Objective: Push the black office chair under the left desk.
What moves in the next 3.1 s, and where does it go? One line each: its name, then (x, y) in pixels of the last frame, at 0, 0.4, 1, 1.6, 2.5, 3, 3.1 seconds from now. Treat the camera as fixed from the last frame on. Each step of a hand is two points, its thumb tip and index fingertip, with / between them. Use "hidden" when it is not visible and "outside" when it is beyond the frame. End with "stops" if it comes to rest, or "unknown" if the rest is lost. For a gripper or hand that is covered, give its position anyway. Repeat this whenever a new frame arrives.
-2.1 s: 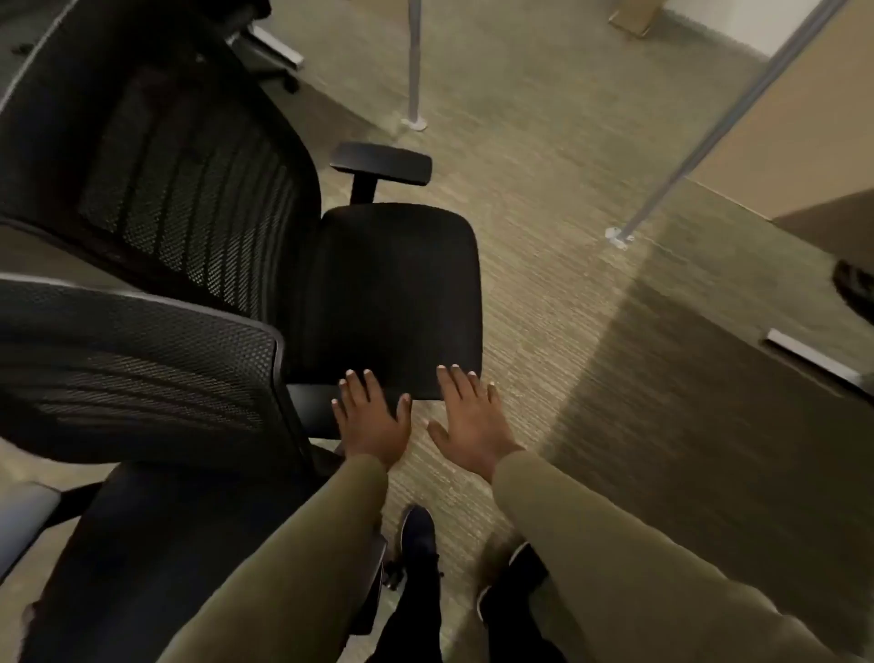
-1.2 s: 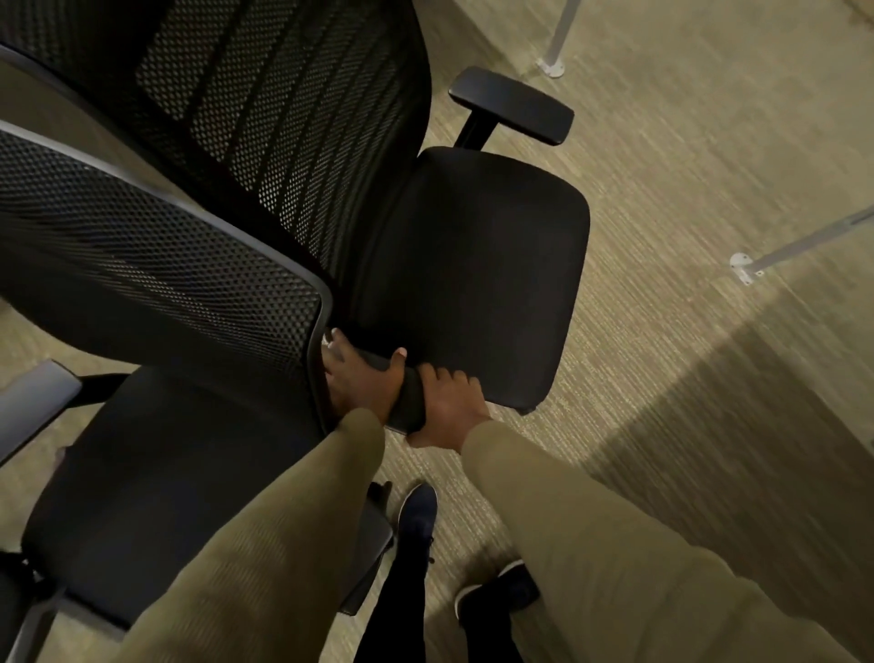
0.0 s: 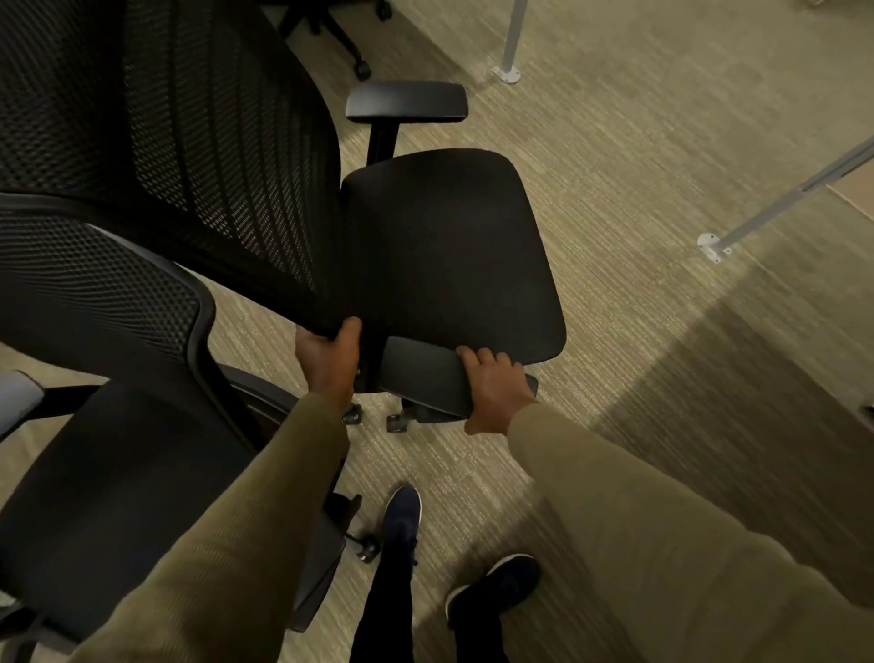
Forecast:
black mesh-back office chair: (348, 239) (465, 258) (746, 295) outside outside outside outside
left hand: (358, 322)/(336, 308) (452, 341)/(432, 325) (662, 410)/(642, 387) (767, 168)/(751, 139) outside outside outside
right hand: (467, 432)/(464, 351) (553, 460)/(526, 390) (717, 481)/(723, 437) outside outside outside outside

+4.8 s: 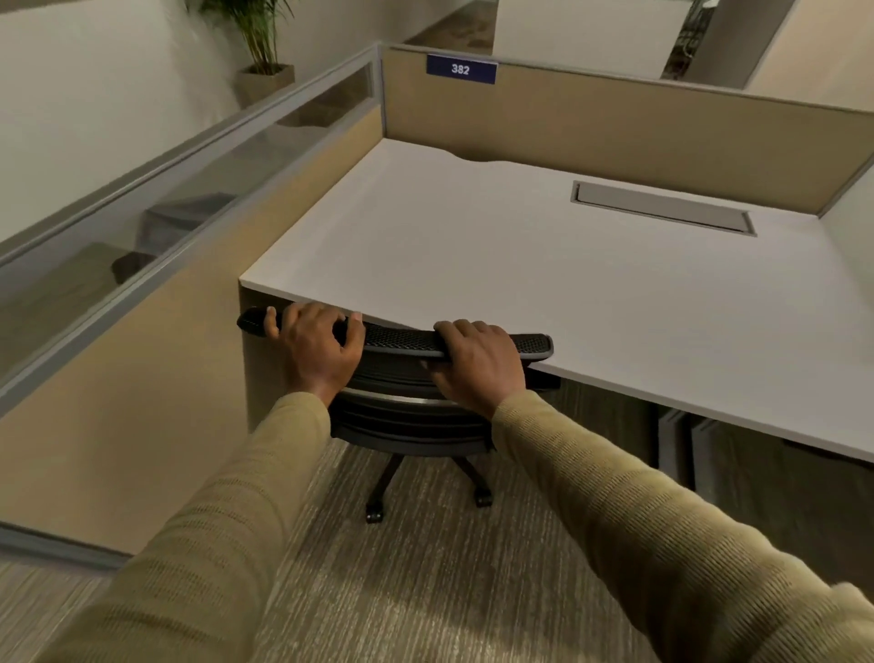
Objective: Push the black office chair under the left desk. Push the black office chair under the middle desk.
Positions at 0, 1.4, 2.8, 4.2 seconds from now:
black mesh-back office chair: (407, 407) (425, 379) stops
left hand: (354, 317)/(342, 335) outside unknown
right hand: (430, 362)/(445, 332) outside unknown

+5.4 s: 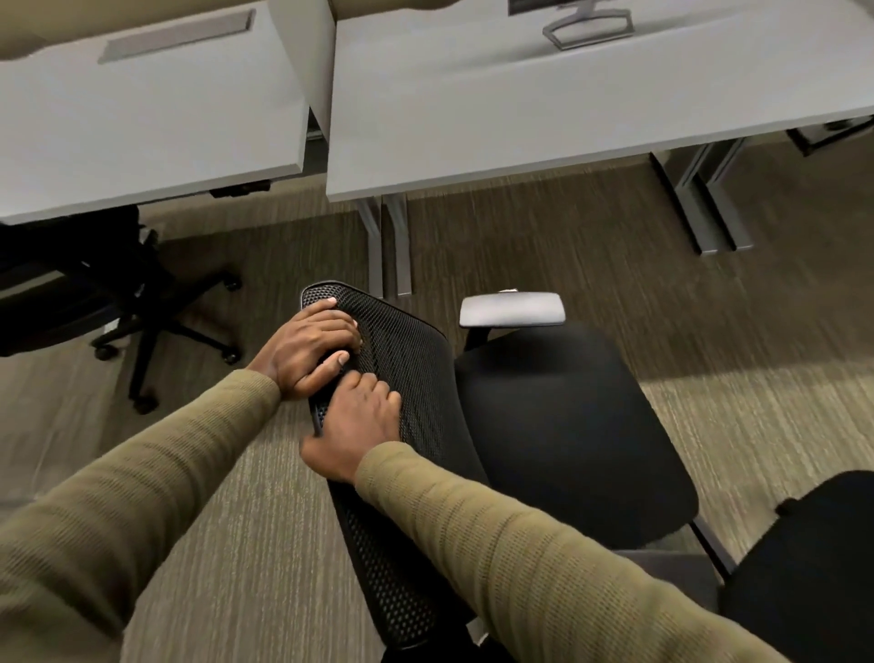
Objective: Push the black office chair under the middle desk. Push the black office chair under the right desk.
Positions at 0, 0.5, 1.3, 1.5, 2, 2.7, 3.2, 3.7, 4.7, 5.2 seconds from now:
black mesh-back office chair: (471, 444) (532, 330) (543, 231) (534, 218) (499, 216) stops
left hand: (350, 349)/(359, 346) (437, 250)/(431, 262) (486, 149)/(475, 177) (477, 137)/(471, 166) (473, 125)/(458, 154) (482, 118)/(456, 148) (525, 151)/(493, 121) (632, 375)/(595, 322) outside outside
right hand: (310, 430)/(355, 383) (436, 323)/(451, 287) (515, 205)/(503, 180) (510, 188)/(494, 166) (506, 165)/(474, 140) (510, 159)/(503, 124) (564, 194)/(571, 127) (650, 388)/(671, 320) outside outside

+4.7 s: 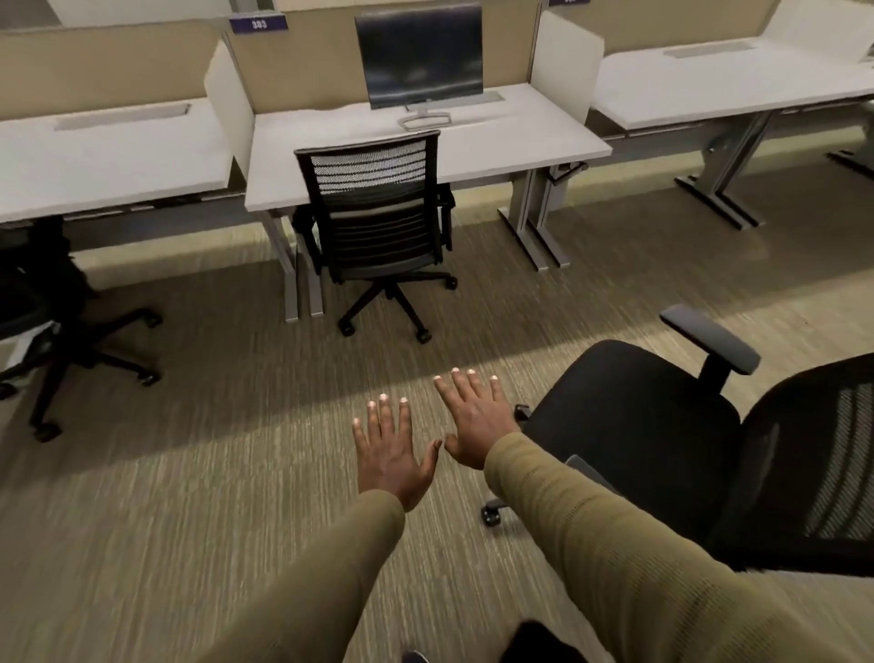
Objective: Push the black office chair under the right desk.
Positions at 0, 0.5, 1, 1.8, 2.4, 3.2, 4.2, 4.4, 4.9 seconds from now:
black mesh-back office chair: (710, 458) (710, 458) (710, 458) (648, 452) (703, 469) (661, 413) (689, 291) (700, 268) (717, 215)
left hand: (433, 437)/(398, 400) (609, 483)/(550, 440) (751, 456)/(689, 421) outside outside (836, 389)/(801, 409) (740, 197)/(706, 220) (739, 171)/(708, 192) (736, 115)/(710, 137)
right hand: (441, 433)/(441, 373) (637, 502)/(617, 428) (804, 457)/(774, 385) outside outside outside outside/(865, 223) (865, 184)/(862, 200) (842, 131)/(847, 143)

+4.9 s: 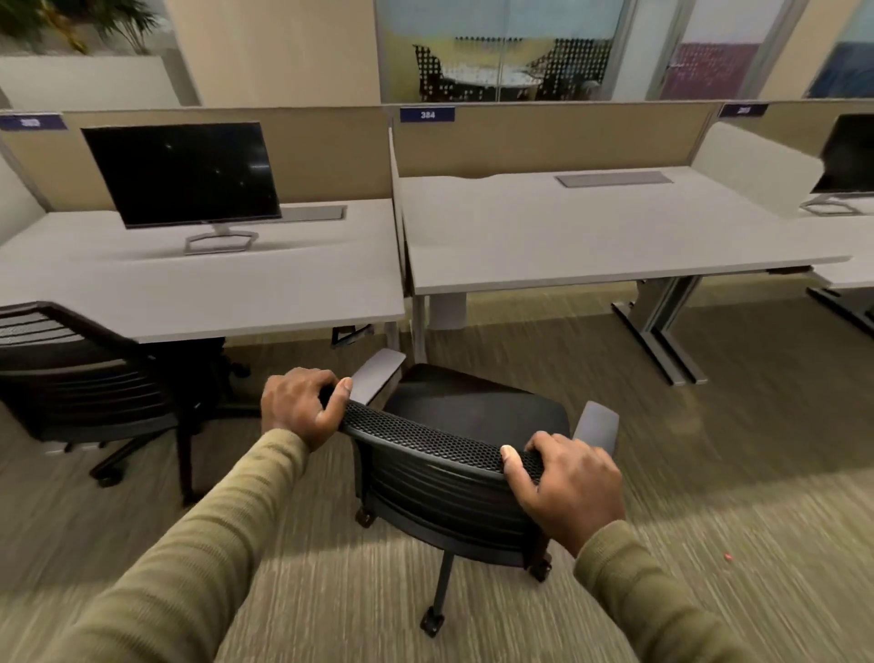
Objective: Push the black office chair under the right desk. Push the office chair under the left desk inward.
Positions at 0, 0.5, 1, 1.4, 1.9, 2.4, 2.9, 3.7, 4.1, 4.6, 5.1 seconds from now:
black mesh-back office chair: (462, 465) (540, 355) (582, 315) (583, 301) (577, 301) (582, 299) (582, 299) hidden hidden hidden hidden
left hand: (351, 378)/(338, 395) (482, 287)/(464, 310) (528, 251)/(513, 267) (533, 242)/(518, 255) (536, 245)/(520, 256) (492, 257)/(467, 238) (334, 323)/(290, 308) (25, 467)/outside outside outside outside
right hand: (512, 447)/(537, 461) (617, 315)/(635, 337) (649, 259)/(660, 277) (648, 242)/(654, 258) (642, 239)/(645, 256) (541, 254)/(539, 237) (370, 309)/(364, 278) (58, 435)/(55, 388) outside outside outside

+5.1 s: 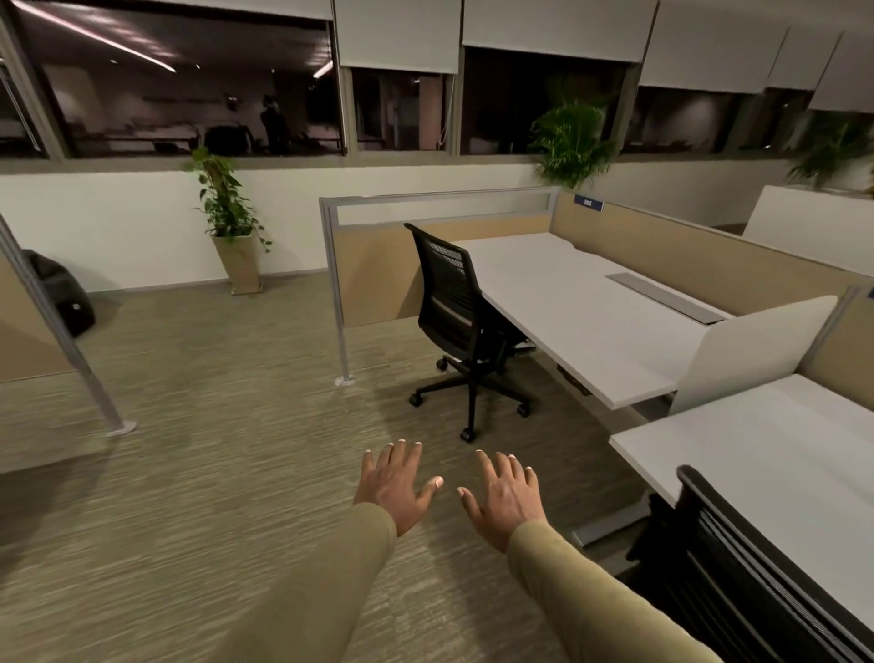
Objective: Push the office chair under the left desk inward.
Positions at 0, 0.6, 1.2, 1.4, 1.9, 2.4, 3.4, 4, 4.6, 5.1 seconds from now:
black mesh-back office chair: (462, 312) (462, 312) (462, 312) (462, 312) (462, 312) (448, 321) (434, 333) (408, 358) (423, 364) (468, 362)
left hand: (436, 476)/(416, 441) (403, 368)/(390, 351) (393, 307)/(384, 299) (385, 281)/(379, 273) (403, 250)/(399, 242) (426, 233)/(425, 235) (395, 243)/(396, 251) (362, 256)/(363, 266) (375, 262)/(381, 267) (427, 263)/(432, 268)
right hand: (461, 486)/(484, 448) (417, 364)/(434, 347) (404, 304)/(417, 292) (396, 274)/(410, 263) (414, 236)/(428, 227) (430, 236)/(447, 245) (405, 245)/(413, 261) (371, 264)/(374, 281) (391, 266)/(396, 281) (443, 264)/(452, 281)

